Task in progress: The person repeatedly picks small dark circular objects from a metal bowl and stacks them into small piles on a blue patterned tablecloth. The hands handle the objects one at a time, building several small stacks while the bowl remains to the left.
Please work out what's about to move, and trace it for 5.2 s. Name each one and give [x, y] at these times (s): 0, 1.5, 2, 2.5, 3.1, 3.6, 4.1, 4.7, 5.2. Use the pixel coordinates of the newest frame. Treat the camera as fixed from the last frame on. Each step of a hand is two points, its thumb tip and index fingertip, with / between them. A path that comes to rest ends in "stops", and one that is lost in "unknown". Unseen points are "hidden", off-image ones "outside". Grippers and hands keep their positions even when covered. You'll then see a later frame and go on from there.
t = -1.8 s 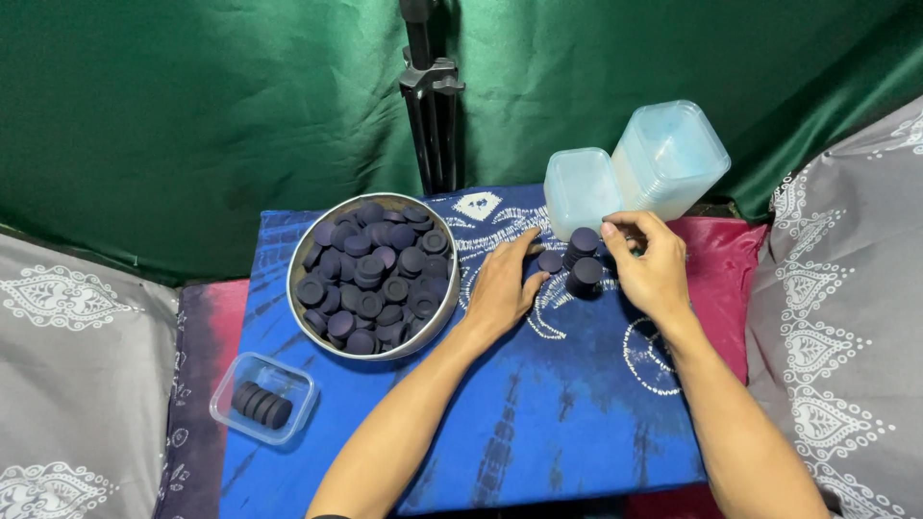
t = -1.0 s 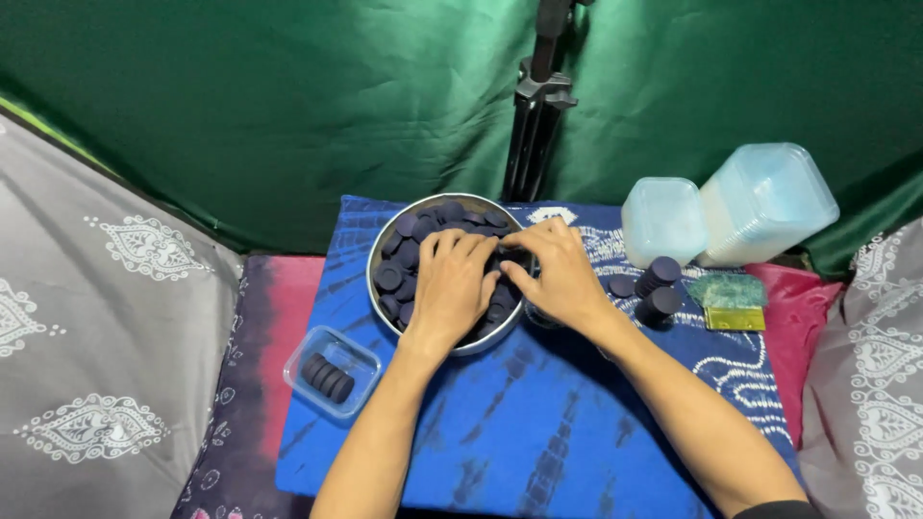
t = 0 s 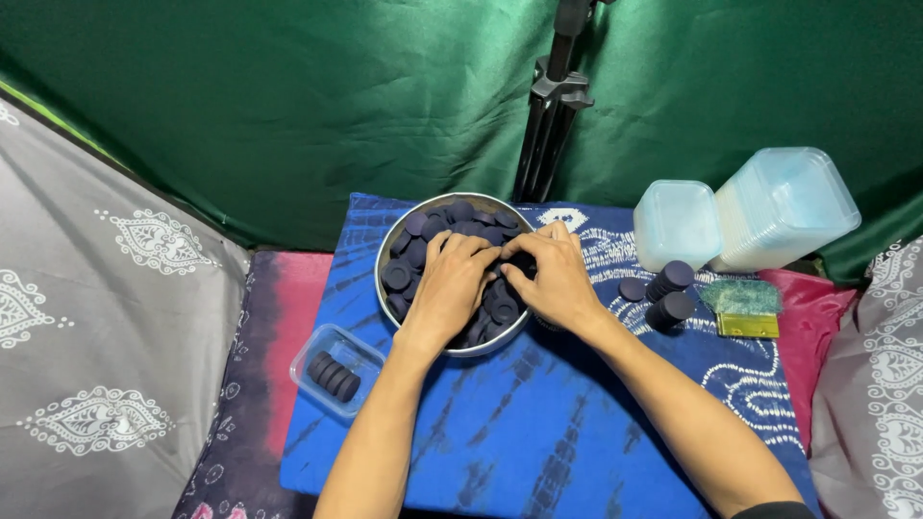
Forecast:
dark purple disc: [495, 262] [603, 275] [641, 274] [640, 287] stops
left hand: [497, 267]/[498, 253] [598, 293]/[604, 259] [638, 289]/[640, 254] [637, 301]/[638, 267] [638, 304]/[646, 274] [638, 303]/[642, 280] [633, 301]/[642, 279] [633, 301]/[642, 280] [567, 291]/[573, 241]
right hand: [507, 269]/[504, 256] [621, 284]/[618, 255] [731, 251]/[742, 237] [725, 259]/[736, 247] [716, 264]/[728, 251] [714, 266]/[725, 255] [714, 267]/[725, 256] [708, 270]/[718, 259] [663, 257]/[669, 244]

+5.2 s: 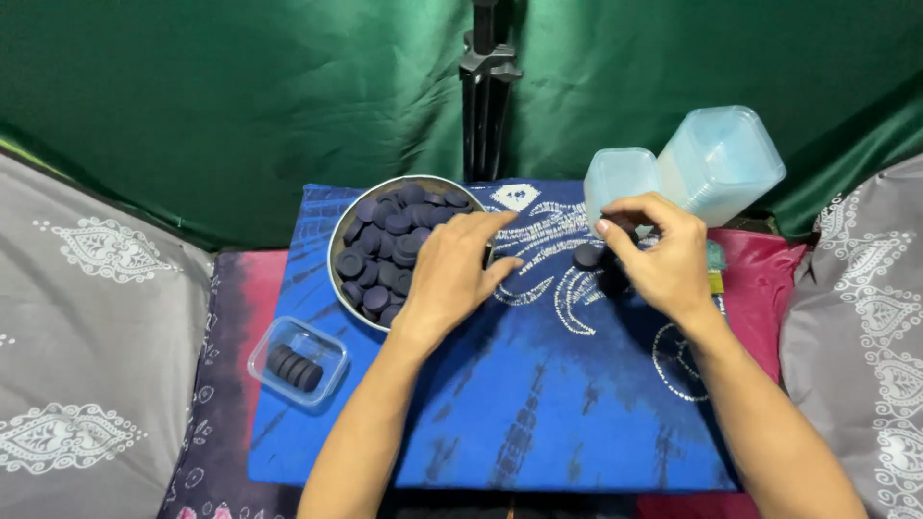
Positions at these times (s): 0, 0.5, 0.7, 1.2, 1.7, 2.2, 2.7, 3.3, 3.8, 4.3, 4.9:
dark purple disc: hidden [409, 242] [409, 242] [411, 240] [414, 228] [469, 227] [541, 227] [584, 243] [596, 253] stops
left hand: [512, 264]/[514, 214] [413, 266]/[395, 234] [411, 262]/[396, 239] [412, 257]/[396, 237] [418, 238]/[410, 215] [472, 253]/[459, 210] [540, 250]/[531, 216] [579, 258]/[581, 231] [592, 268]/[597, 242] stops
right hand: [600, 223]/[604, 209] [426, 252]/[414, 234] [421, 259]/[413, 250] [426, 258]/[417, 249] [420, 246]/[424, 234] [474, 244]/[478, 205] [546, 242]/[550, 213] [630, 220]/[640, 204] [647, 218]/[655, 209] [644, 223]/[652, 215] [642, 226]/[651, 216]

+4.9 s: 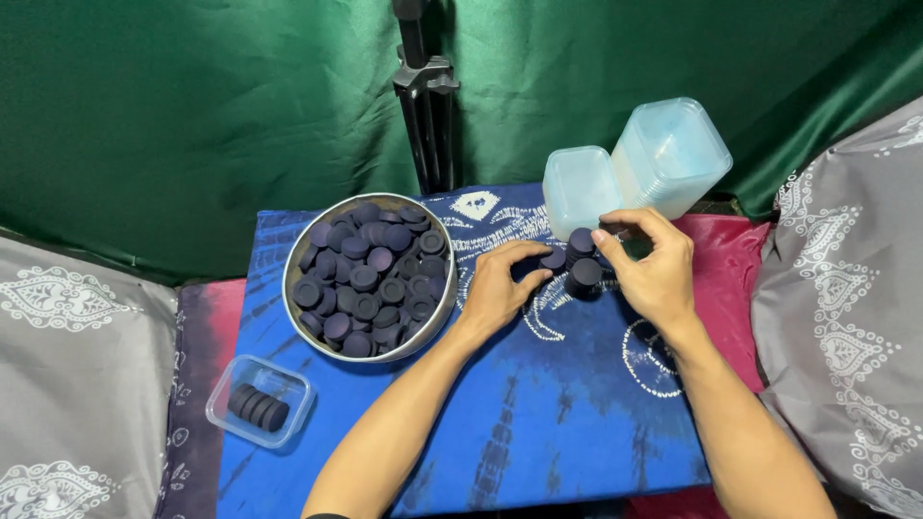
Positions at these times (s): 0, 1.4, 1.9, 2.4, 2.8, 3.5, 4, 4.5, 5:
dark purple disc: [363, 277] [363, 277] [363, 277] [369, 274] [375, 264] [477, 232] [528, 237] [554, 252] [556, 253]
left hand: [549, 273]/[554, 248] [364, 298]/[345, 274] [364, 297]/[344, 277] [369, 292]/[356, 263] [383, 283]/[364, 251] [485, 246]/[470, 213] [538, 253]/[523, 220] [559, 268]/[550, 237] [558, 271]/[557, 238]
right hand: [595, 230]/[603, 220] [386, 287]/[380, 280] [388, 286]/[381, 283] [390, 287]/[377, 282] [405, 273]/[386, 267] [508, 261]/[494, 235] [578, 241]/[562, 227] [597, 235]/[583, 224] [610, 231]/[597, 221]

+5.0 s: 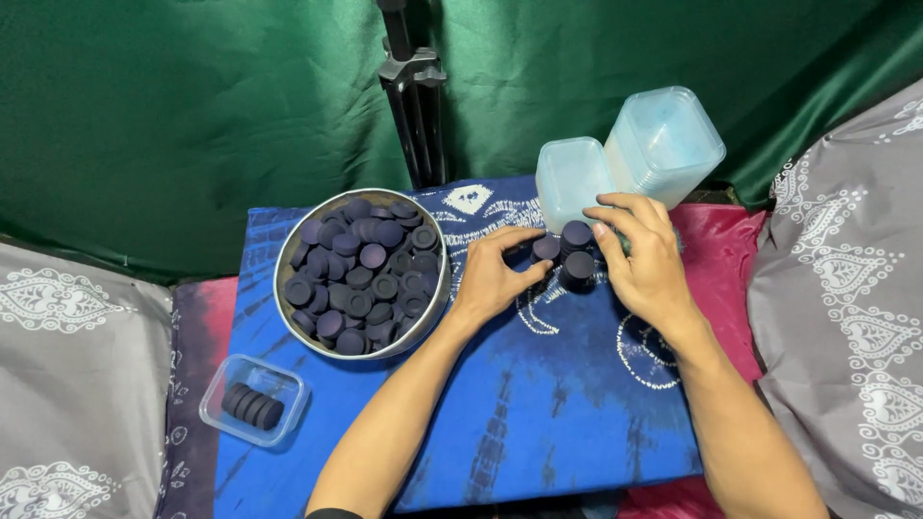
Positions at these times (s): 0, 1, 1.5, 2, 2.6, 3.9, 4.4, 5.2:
dark purple disc: hidden hidden hidden hidden [433, 250] [547, 239] stops
left hand: [549, 265]/[547, 232] [533, 271]/[528, 217] [380, 279]/[368, 241] [405, 311]/[403, 294] [432, 276]/[420, 242] [551, 256]/[538, 216] [554, 263]/[542, 222] [553, 264]/[545, 227]
right hand: [600, 224]/[587, 214] [579, 234]/[579, 214] [429, 259]/[424, 242] [422, 287]/[412, 288] [449, 251]/[449, 227] [585, 230]/[561, 216] [585, 234]/[564, 218] [579, 237]/[566, 222]

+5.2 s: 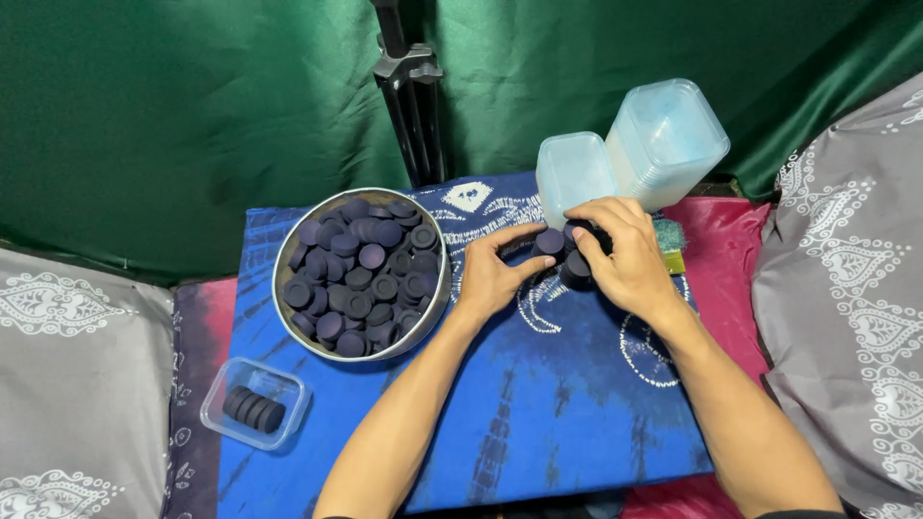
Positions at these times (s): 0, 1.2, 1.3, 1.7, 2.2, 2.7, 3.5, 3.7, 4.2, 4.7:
dark purple disc: hidden hidden hidden [427, 282] [406, 249] [490, 224] [550, 232] stops
left hand: [553, 260]/[545, 223] [410, 295]/[409, 259] [415, 302]/[416, 268] [427, 304]/[424, 270] [405, 268]/[393, 234] [492, 243]/[482, 203] [552, 250]/[545, 214] stops
right hand: [579, 232]/[566, 217] [427, 272]/[421, 261] [422, 278]/[419, 270] [426, 278]/[428, 274] [430, 261]/[424, 238] [527, 237]/[510, 222] [591, 236]/[570, 226] [593, 234]/[570, 223] [592, 233]/[573, 219] [582, 234]/[575, 225]

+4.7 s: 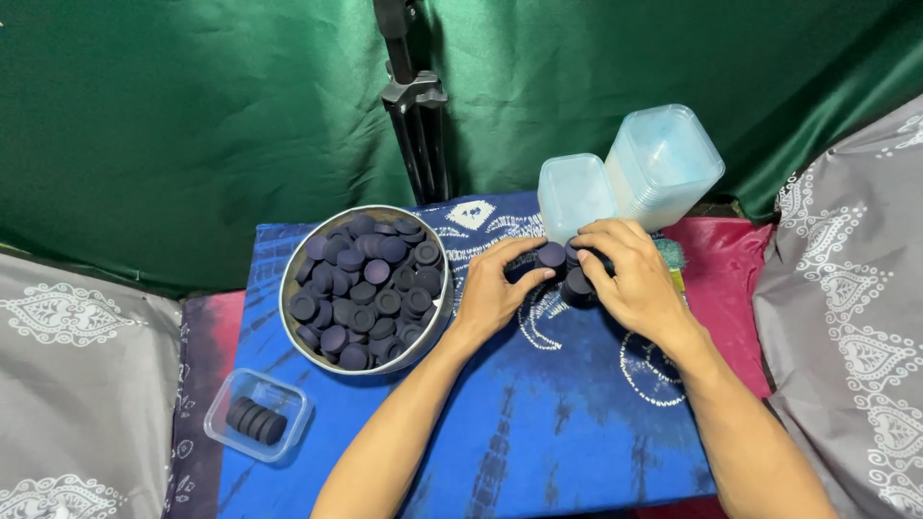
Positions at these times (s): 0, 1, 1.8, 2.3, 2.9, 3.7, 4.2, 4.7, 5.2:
dark purple disc: hidden hidden [408, 300] [410, 297] [401, 274] [520, 272] [544, 296] stops
left hand: [552, 272]/[548, 238] [551, 275]/[544, 240] [409, 326]/[402, 288] [410, 315]/[407, 287] [401, 292]/[396, 256] [533, 285]/[521, 251] [545, 318]/[526, 259] stops
right hand: [581, 254]/[575, 245] [572, 251]/[571, 240] [411, 302]/[417, 296] [409, 302]/[419, 305] [414, 285]/[406, 283] [583, 238]/[578, 229] [620, 231]/[618, 225] [613, 235]/[613, 230] [604, 240]/[604, 237]

